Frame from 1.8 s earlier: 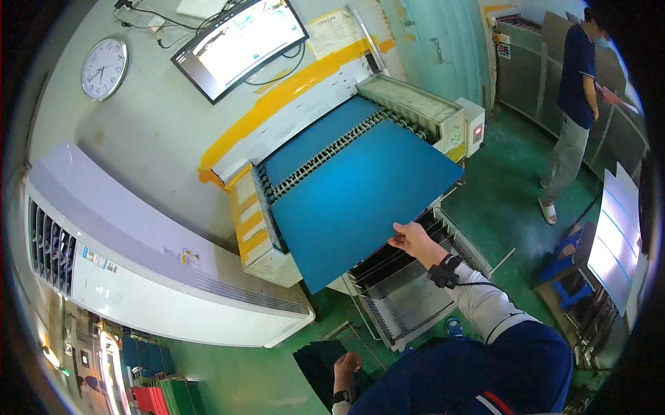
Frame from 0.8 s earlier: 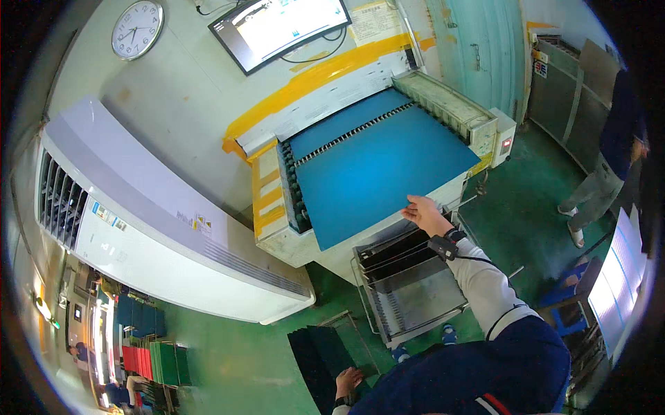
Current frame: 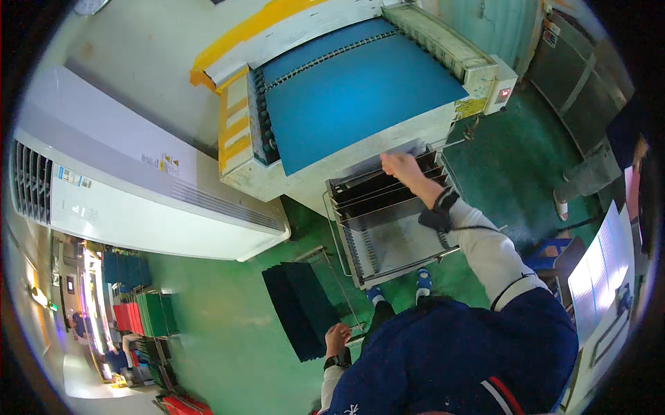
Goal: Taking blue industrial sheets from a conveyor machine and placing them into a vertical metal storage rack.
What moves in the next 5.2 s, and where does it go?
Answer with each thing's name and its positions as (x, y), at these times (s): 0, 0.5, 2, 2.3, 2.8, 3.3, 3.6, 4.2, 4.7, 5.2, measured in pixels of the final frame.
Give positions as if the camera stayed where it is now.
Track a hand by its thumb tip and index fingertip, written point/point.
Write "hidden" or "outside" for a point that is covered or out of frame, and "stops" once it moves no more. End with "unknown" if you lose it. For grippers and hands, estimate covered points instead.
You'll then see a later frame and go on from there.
blue sheet: hidden hidden (304, 303) (307, 308) (252, 310) (235, 258) (294, 202) (388, 172) (381, 166) (382, 162)
left hand: (340, 327)/(342, 326) (341, 329)/(345, 330) (322, 315)/(322, 315) (304, 321)/(305, 324) (238, 344)/(241, 346) (205, 345)/(209, 346) (224, 272)/(227, 273) (279, 251)/(284, 254) (319, 312)/(323, 315) (326, 300)/(329, 298)
right hand: (376, 163)/(382, 169) (358, 206)/(360, 185) (369, 199)/(364, 178) (358, 204)/(357, 182) (351, 206)/(353, 184) (326, 246)/(321, 234) (374, 233)/(364, 229) (433, 220)/(425, 215) (418, 214)/(413, 212) (422, 196)/(419, 192)

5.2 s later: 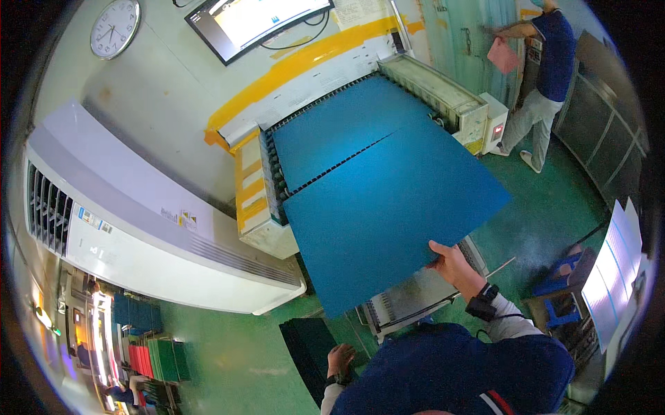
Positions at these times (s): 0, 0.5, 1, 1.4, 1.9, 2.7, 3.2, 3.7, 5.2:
blue sheet: (393, 213) (400, 202) (390, 193) (390, 193) (390, 193) (385, 187) (385, 184) (382, 181) (374, 173)
left hand: (343, 346)/(347, 344) (339, 353)/(342, 353) (340, 357)/(344, 355) (343, 360)/(345, 358) (344, 357)/(345, 357) (343, 358)/(346, 359) stops
right hand: (433, 241)/(429, 238) (432, 235)/(429, 233) (426, 226)/(424, 229) (426, 225)/(425, 224) (425, 222)/(424, 220) (421, 215)/(420, 214) (418, 212)/(418, 211) (416, 209)/(415, 210) (405, 195)/(406, 200)

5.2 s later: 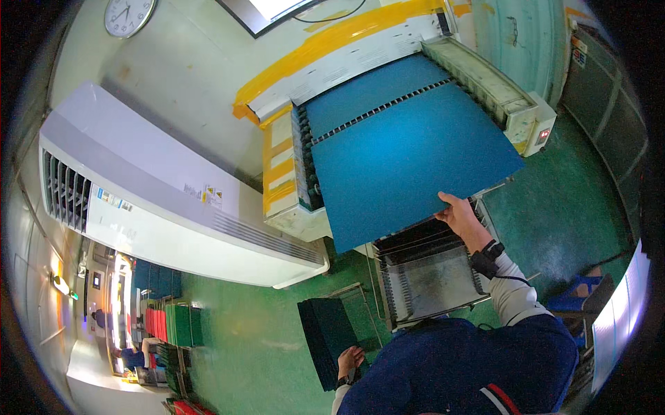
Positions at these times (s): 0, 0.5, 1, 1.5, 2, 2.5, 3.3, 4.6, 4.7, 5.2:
blue sheet: (412, 163) (412, 158) (410, 154) (405, 151) (403, 146) (393, 151) stops
left hand: (351, 348)/(356, 346) (353, 348)/(357, 347) (354, 352)/(356, 350) (355, 356)/(358, 355) (358, 362)/(361, 362) (363, 369)/(364, 367) (356, 370)/(360, 370) (349, 348)/(344, 348) (351, 347)/(347, 346) (351, 349)/(352, 348)
right hand: (442, 191)/(442, 197) (441, 189)/(442, 193) (438, 184)/(439, 187) (436, 179)/(437, 183) (435, 173)/(436, 178) (428, 172)/(424, 181) (378, 255)/(387, 249) (398, 238)/(404, 237) stops

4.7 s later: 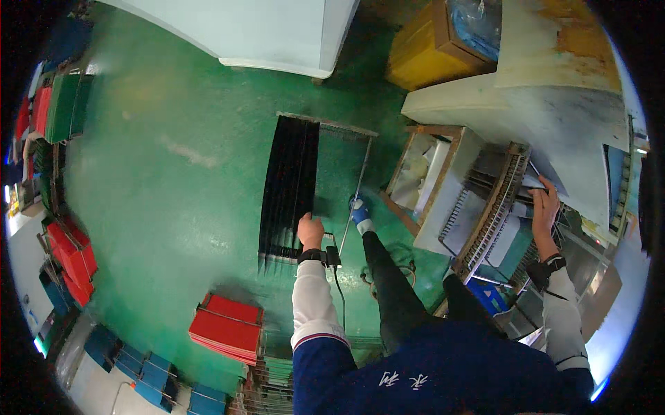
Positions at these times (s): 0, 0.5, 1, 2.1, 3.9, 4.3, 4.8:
blue sheet: (313, 184) (323, 182) (321, 196) (438, 302) (475, 306) (545, 267) (584, 208)
left hand: (318, 218)/(309, 212) (318, 223)/(318, 219) (315, 244)/(313, 241) (316, 406)/(309, 395) (304, 409)/(324, 397) (397, 379)/(394, 353) (382, 285)/(381, 272)
right hand: (538, 192)/(534, 193) (538, 195)/(535, 195) (532, 186)/(531, 185) (538, 222)/(526, 201) (536, 262)/(529, 233) (558, 262)/(552, 255) (572, 261)/(567, 247)

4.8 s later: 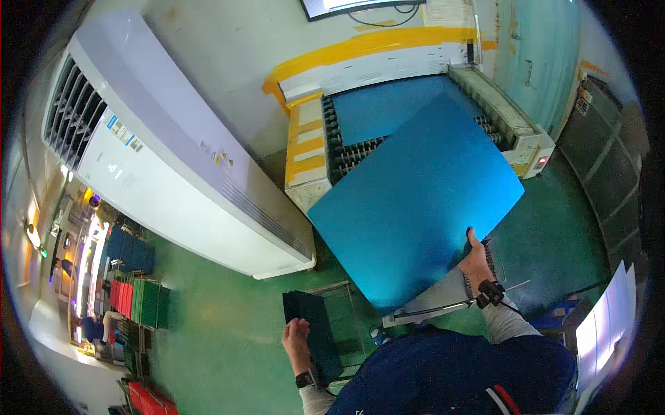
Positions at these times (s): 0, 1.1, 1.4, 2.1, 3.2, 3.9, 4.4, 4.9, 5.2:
blue sheet: (418, 202) (442, 186) (442, 180) (438, 171) (433, 163) (432, 158) (430, 156) (427, 151) (427, 150)
left hand: (293, 322)/(297, 320) (331, 349)/(334, 350) (331, 345)/(334, 349) (333, 352)/(337, 353) (333, 354)/(337, 356) (335, 356)/(337, 360) (335, 358)/(338, 359) (337, 361)/(339, 361) (341, 367)/(343, 367)
right hand: (471, 228)/(456, 228) (471, 221)/(464, 221) (469, 214)/(464, 216) (464, 200)/(461, 206) (456, 191)/(454, 195) (454, 187)/(452, 191) (453, 184)/(451, 188) (451, 179)/(450, 183) (452, 179)/(450, 182)

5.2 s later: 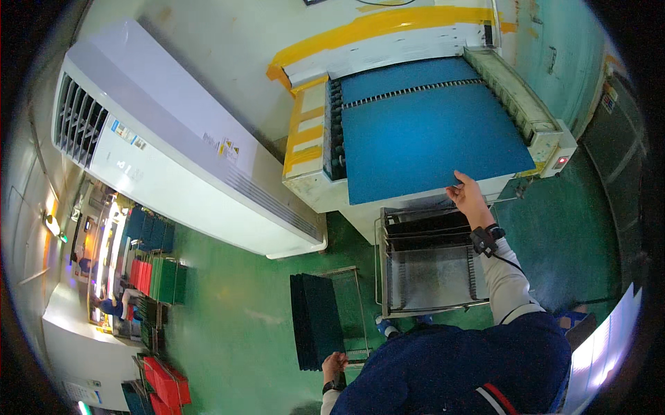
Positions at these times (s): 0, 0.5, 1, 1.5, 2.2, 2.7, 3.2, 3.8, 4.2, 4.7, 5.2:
blue sheet: (431, 139) (420, 132) stops
left hand: (335, 354)/(338, 354) (343, 363)/(346, 363) (332, 357)/(335, 356) (323, 352)/(326, 353) (326, 335)/(321, 333) (327, 333)/(325, 333) (321, 335)/(322, 336) (338, 319)/(340, 318) (369, 286)/(371, 284) (378, 268)/(372, 267) (378, 278)/(372, 279)
right hand: (456, 172)/(455, 176) (414, 223)/(418, 222) (401, 246)/(405, 231) (410, 248)/(415, 224) (419, 247)/(422, 222) (414, 252)/(416, 228) (404, 254)/(408, 234) (396, 257)/(402, 240) (397, 256)/(400, 242) (483, 258)/(491, 249) (487, 273)/(491, 274)

